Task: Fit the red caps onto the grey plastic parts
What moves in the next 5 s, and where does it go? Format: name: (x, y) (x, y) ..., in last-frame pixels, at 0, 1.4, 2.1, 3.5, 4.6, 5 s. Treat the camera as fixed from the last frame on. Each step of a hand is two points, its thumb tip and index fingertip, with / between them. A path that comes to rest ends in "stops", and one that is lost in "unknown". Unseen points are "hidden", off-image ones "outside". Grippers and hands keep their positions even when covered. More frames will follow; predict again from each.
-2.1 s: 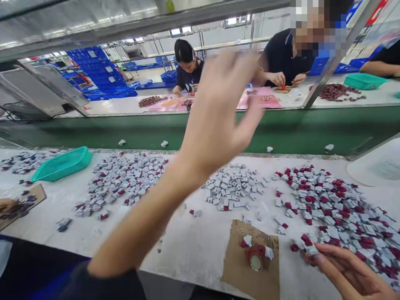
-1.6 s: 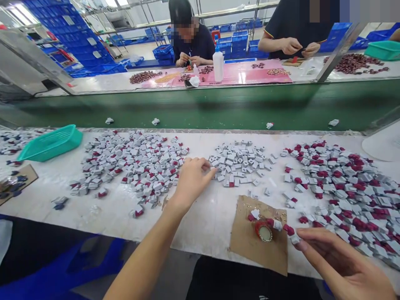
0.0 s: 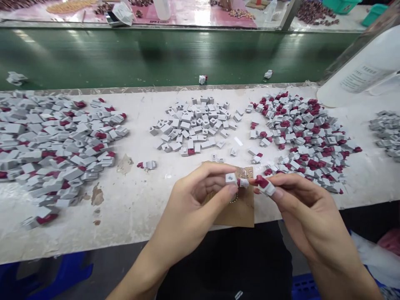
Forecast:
grey plastic part with red cap: (265, 185) (258, 160) (253, 172) (151, 73) (211, 93) (238, 105)
small grey plastic block: (231, 178) (243, 169) (234, 167) hidden hidden hidden
left hand: (240, 184)/(241, 174) (244, 167)/(243, 170) (245, 173)/(244, 166) (149, 77)/(150, 76) (216, 93)/(219, 97) (247, 105)/(244, 108)
right hand: (270, 188)/(269, 183) (263, 162)/(262, 159) (260, 175)/(260, 167) (189, 76)/(194, 74) (244, 76)/(243, 75) (264, 115)/(251, 120)

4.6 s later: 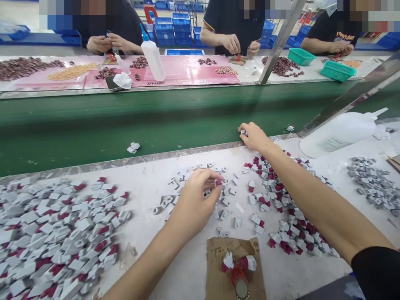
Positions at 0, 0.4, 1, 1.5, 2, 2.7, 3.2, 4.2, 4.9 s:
grey plastic part with red cap: (218, 182) (260, 193) (314, 218) (304, 246) (312, 253) outside outside (305, 298) (206, 160)
grey plastic part with red cap: (291, 128) (291, 128) (291, 128) (291, 128) (291, 128) (291, 128) (291, 128) (291, 128) (226, 140)
left hand: (223, 183)/(225, 183) (251, 191)/(248, 189) (269, 209)/(272, 209) (262, 222)/(275, 226) (262, 219)/(273, 216) (219, 210)/(224, 202) (222, 203)/(224, 201) (264, 229)/(266, 225) (200, 153)/(200, 150)
right hand: (240, 135)/(238, 132) (264, 183)/(253, 183) (275, 207)/(265, 202) (276, 228)/(270, 221) (282, 231)/(278, 226) outside (276, 287)/(275, 289) (272, 227)/(273, 222) (230, 148)/(225, 139)

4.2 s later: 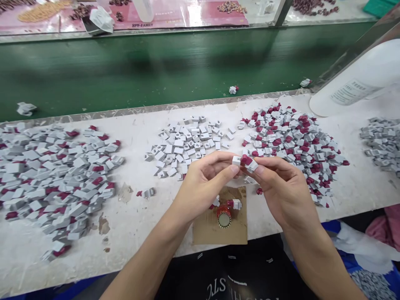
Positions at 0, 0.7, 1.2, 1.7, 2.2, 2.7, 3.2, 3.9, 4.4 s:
grey plastic part with red cap: (249, 163) (187, 94) (168, 91) (52, 96) stops
grey plastic part with red cap: (234, 90) (217, 88) (222, 108) (251, 163) (234, 227) (233, 227) (236, 229) (249, 176) (249, 151)
small grey plastic block: hidden hidden hidden hidden hidden hidden hidden (196, 137) (226, 153)
left hand: (243, 165)/(246, 163) (186, 101)/(186, 98) (165, 93)/(166, 92) (195, 123)/(199, 122) (193, 124)/(193, 123) (195, 134)/(197, 131) (190, 146)/(198, 143) (195, 141)/(196, 140) (239, 159)/(234, 152)
right hand: (253, 165)/(255, 163) (222, 98)/(218, 90) (219, 115)/(220, 111) (255, 166)/(255, 164) (244, 226)/(239, 222) (244, 228)/(238, 226) (246, 229)/(242, 226) (252, 172)/(248, 167) (254, 152)/(253, 147)

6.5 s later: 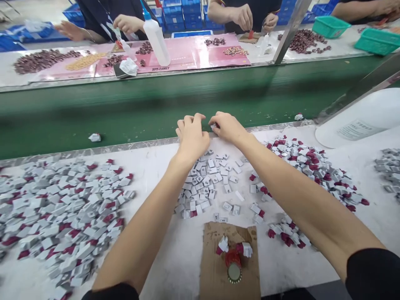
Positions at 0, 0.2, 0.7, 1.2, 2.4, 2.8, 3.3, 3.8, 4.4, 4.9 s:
grey plastic part with red cap: (112, 155) (78, 158) stops
grey plastic part with red cap: (214, 127) (217, 126) (249, 241) (255, 283) (249, 276) (248, 278) (266, 275) (259, 264) hidden (199, 129)
grey plastic part with red cap: (299, 118) (299, 118) (299, 118) (299, 118) (299, 118) (299, 118) (299, 118) (299, 118) (299, 118) (216, 129)
small grey plastic block: hidden hidden hidden hidden hidden hidden (226, 196) (239, 196) (242, 201) hidden
left hand: (202, 135)/(205, 121) (218, 141)/(214, 129) (242, 211)/(247, 213) (222, 294)/(222, 285) (211, 212)/(213, 202) (208, 188)/(206, 183) (227, 200)/(221, 194) (247, 203)/(243, 192) (254, 210)/(251, 201) (199, 129)/(199, 127)
right hand: (214, 127)/(207, 124) (216, 122)/(218, 120) (254, 217)/(249, 208) (264, 274)/(261, 277) (262, 261)/(256, 265) (262, 261)/(256, 265) (267, 232)/(270, 232) (264, 203)/(269, 204) (252, 206)/(256, 204) (215, 132)/(211, 125)

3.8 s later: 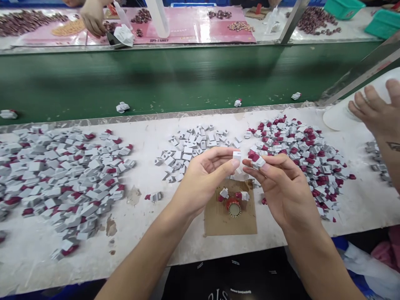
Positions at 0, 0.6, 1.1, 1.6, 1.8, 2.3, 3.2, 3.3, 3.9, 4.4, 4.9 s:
grey plastic part with red cap: (256, 159) (246, 157) (200, 98) (203, 99) (198, 99) (102, 101) stops
grey plastic part with red cap: (238, 103) (238, 103) (217, 103) (242, 117) (258, 140) (265, 188) (245, 212) (245, 211) (261, 202) (265, 180) (251, 177)
small grey plastic block: hidden hidden hidden hidden hidden hidden (218, 160) (219, 161) (236, 172) (254, 176) (245, 176)
left hand: (244, 160)/(241, 154) (250, 166)/(248, 161) (200, 103)/(199, 101) (201, 104)/(200, 102) (201, 109)/(200, 102) (207, 147)/(209, 144) (218, 166)/(219, 158) (221, 167)/(221, 159) (241, 178)/(238, 171) (261, 181)/(259, 175) (256, 183)/(254, 178)
right hand: (260, 162)/(265, 162) (249, 165)/(252, 165) (215, 107)/(212, 100) (238, 115)/(239, 115) (258, 142)/(257, 145) (267, 190)/(264, 187) (250, 216)/(248, 212) (249, 217)/(247, 213) (262, 202)/(259, 201) (267, 176)/(259, 174) (255, 177)/(250, 177)

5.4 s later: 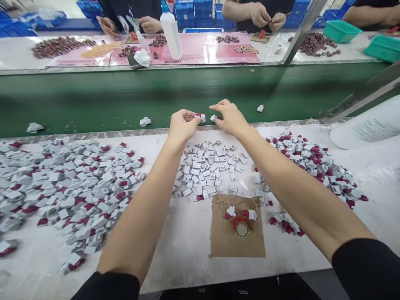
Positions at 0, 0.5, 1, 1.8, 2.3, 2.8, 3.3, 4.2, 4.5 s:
grey plastic part with red cap: (214, 118) (248, 134) (258, 175) (262, 233) (255, 236) (265, 230) (272, 202) (195, 131) (200, 121)
grey plastic part with red cap: (260, 108) (260, 108) (260, 108) (260, 108) (260, 108) (260, 108) (260, 108) (199, 112) (211, 105)
small grey plastic block: hidden hidden hidden hidden (239, 185) (239, 194) (259, 198) hidden hidden
left hand: (200, 122)/(198, 119) (207, 121)/(205, 114) (257, 180)/(260, 180) (238, 169)/(240, 168) (245, 188)/(243, 183) (249, 199)/(246, 191) (269, 207)/(266, 198) (197, 136)/(193, 132) (202, 126)/(199, 122)
right hand: (220, 121)/(211, 113) (242, 135)/(241, 130) (261, 183)/(259, 175) (268, 238)/(268, 244) (262, 238)/(261, 249) (269, 232)/(271, 235) (278, 207)/(279, 205) (206, 120)/(194, 111) (209, 110)/(205, 106)

